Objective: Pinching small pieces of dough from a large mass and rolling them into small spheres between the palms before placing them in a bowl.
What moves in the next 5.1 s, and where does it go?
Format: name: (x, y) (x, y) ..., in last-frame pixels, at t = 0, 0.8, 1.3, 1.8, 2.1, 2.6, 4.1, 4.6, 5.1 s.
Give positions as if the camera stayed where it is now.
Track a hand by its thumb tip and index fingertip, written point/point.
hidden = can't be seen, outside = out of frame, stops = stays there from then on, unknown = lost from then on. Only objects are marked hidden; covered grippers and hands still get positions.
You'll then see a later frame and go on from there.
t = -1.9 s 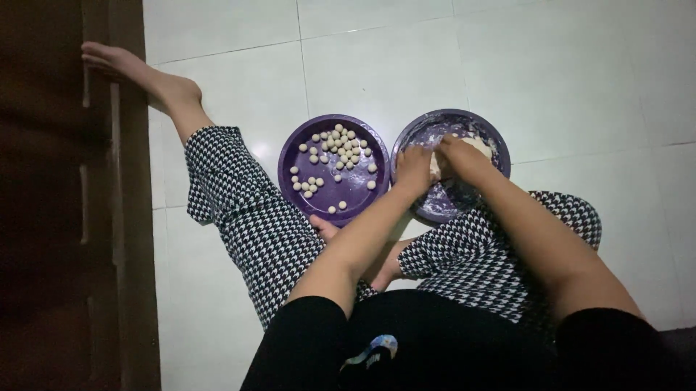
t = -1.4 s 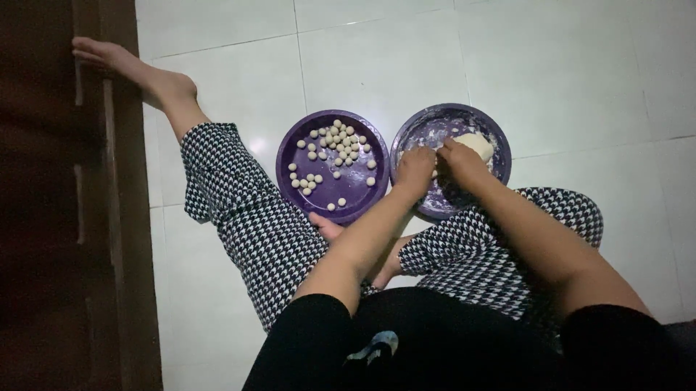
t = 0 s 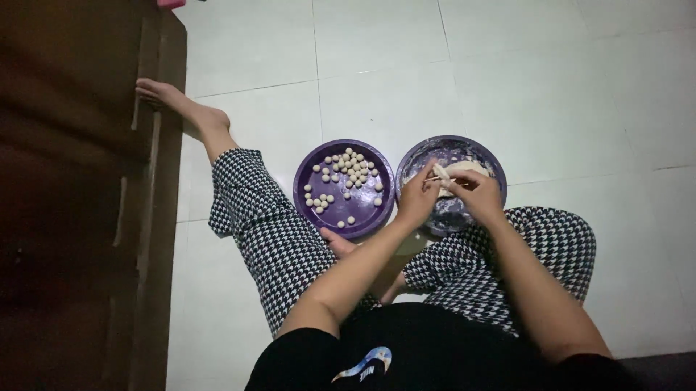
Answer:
small dough piece: (442, 174) (435, 185) (430, 178) (433, 186) (430, 190) (426, 190) (421, 194) (421, 197) hidden
left hand: (437, 188)/(433, 160) (434, 172)/(436, 175) (433, 174)/(434, 168) (432, 189)/(430, 179) (434, 190)/(429, 185) (434, 196)/(430, 187) (427, 196)/(425, 189) (427, 204)/(430, 197) (421, 208)/(423, 192)
right hand: (447, 187)/(450, 175) (444, 184)/(448, 184) (440, 184)/(446, 181) (436, 194)/(441, 188) (437, 195)/(440, 186) (434, 196)/(435, 193) (432, 202)/(432, 195) (431, 207)/(432, 203) (443, 198)/(441, 190)

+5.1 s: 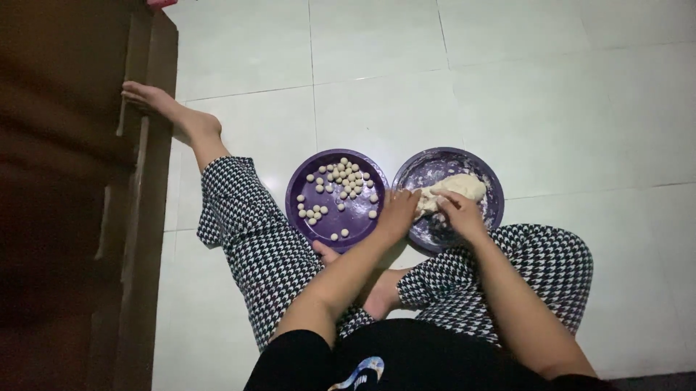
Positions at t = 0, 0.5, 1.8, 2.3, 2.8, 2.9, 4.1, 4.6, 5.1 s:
left hand: (417, 212)/(419, 195) (421, 206)/(414, 175) (386, 187)/(386, 163) (340, 204)/(344, 181) (334, 218)/(337, 191) (371, 198)/(370, 168) (369, 191)/(375, 157) (364, 186)/(373, 150) (367, 191)/(384, 158)
right hand: (439, 202)/(437, 194) (444, 192)/(441, 192) (407, 183)/(402, 149) (421, 186)/(410, 153) (410, 208)/(396, 158) (423, 191)/(413, 147) (412, 218)/(406, 167) (432, 225)/(413, 152) (442, 209)/(426, 145)

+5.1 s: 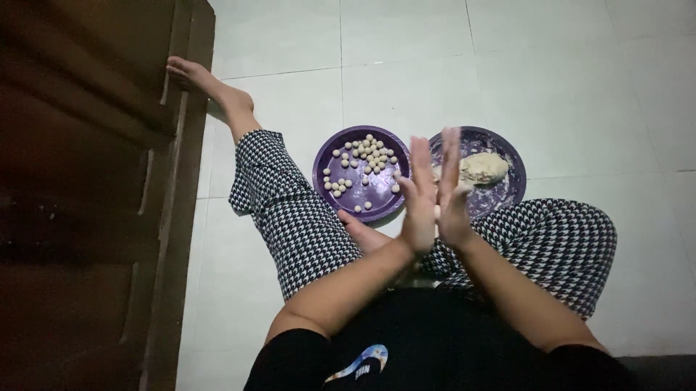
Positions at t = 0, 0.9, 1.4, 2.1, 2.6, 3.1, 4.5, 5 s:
left hand: (393, 179)/(412, 147) (410, 182)/(414, 144) (412, 182)/(426, 147) (438, 178)/(427, 141) (411, 187)/(432, 148) (408, 191)/(420, 150) (418, 181)/(429, 151) (403, 183)/(423, 155)
right hand: (471, 191)/(456, 130) (470, 181)/(461, 130) (482, 181)/(465, 120) (455, 199)/(444, 137) (475, 184)/(452, 122) (483, 184)/(461, 120) (480, 189)/(463, 124) (481, 181)/(466, 123)

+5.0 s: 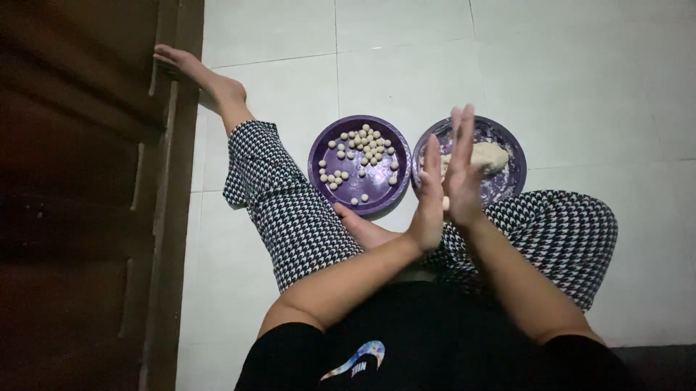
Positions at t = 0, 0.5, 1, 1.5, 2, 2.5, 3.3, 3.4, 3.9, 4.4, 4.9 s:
small dough piece: (446, 203) (445, 206) (437, 206) (432, 206) (429, 207) (431, 208) hidden hidden hidden hidden hidden
left hand: (402, 172)/(423, 142) (420, 159)/(423, 132) (404, 168)/(415, 132) (395, 166)/(408, 129) (412, 178)/(420, 143) (391, 168)/(405, 140) (370, 178)/(360, 176) (366, 177)/(355, 176) (449, 187)/(455, 168) (442, 177)/(443, 172) (449, 175)/(444, 161)
right hand: (482, 170)/(467, 109) (484, 173)/(464, 111) (475, 178)/(457, 113) (468, 187)/(456, 123) (467, 200)/(446, 134) (465, 193)/(444, 137) (399, 182)/(395, 175) (400, 181)/(401, 170) (463, 187)/(460, 175) (444, 190)/(447, 169) (454, 173)/(457, 166)

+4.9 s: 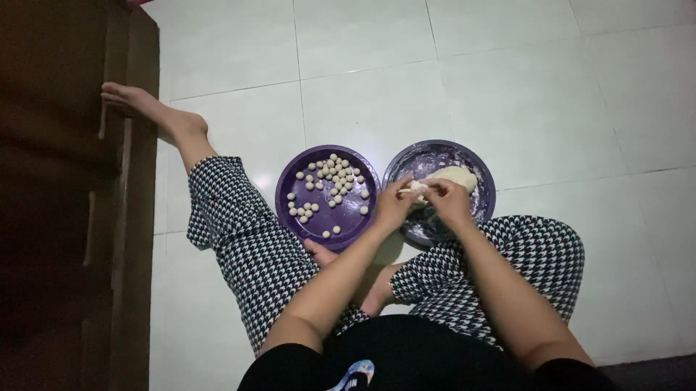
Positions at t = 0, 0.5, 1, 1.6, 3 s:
left hand: (421, 193)/(415, 179) (415, 189)/(410, 185) (421, 189)/(428, 180) (419, 189)/(417, 184) (420, 203)/(415, 195)
right hand: (425, 190)/(428, 183) (420, 193)/(421, 179) (426, 186)/(424, 186) (417, 197)/(419, 182) (424, 202)/(421, 197)

